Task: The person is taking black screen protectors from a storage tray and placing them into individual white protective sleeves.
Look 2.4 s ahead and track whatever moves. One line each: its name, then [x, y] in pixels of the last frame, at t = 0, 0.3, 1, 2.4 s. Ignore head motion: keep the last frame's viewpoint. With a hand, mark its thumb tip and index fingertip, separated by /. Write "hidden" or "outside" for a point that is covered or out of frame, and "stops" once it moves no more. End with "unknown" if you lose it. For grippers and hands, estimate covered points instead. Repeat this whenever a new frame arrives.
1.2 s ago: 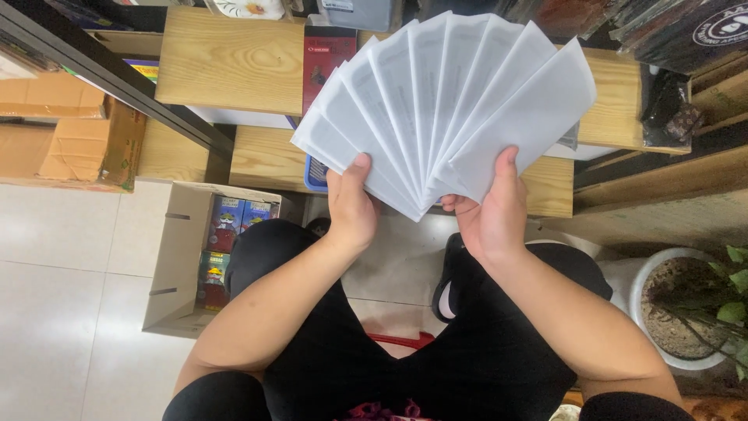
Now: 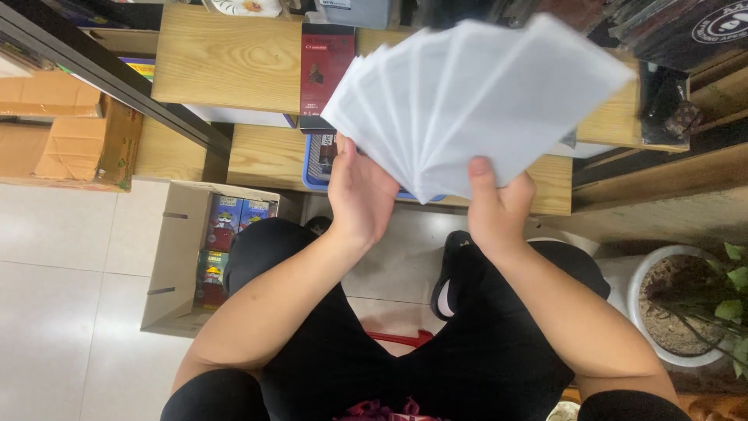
stack of white protective sleeves: [467, 108] [399, 147] [450, 60] [406, 91]
left hand: [343, 134]/[352, 100] [405, 139]/[385, 125] [447, 82]/[439, 42] [450, 110]/[394, 83]
right hand: [483, 154]/[482, 154] [413, 183]/[443, 128] [442, 81]/[455, 59] [415, 134]/[435, 118]

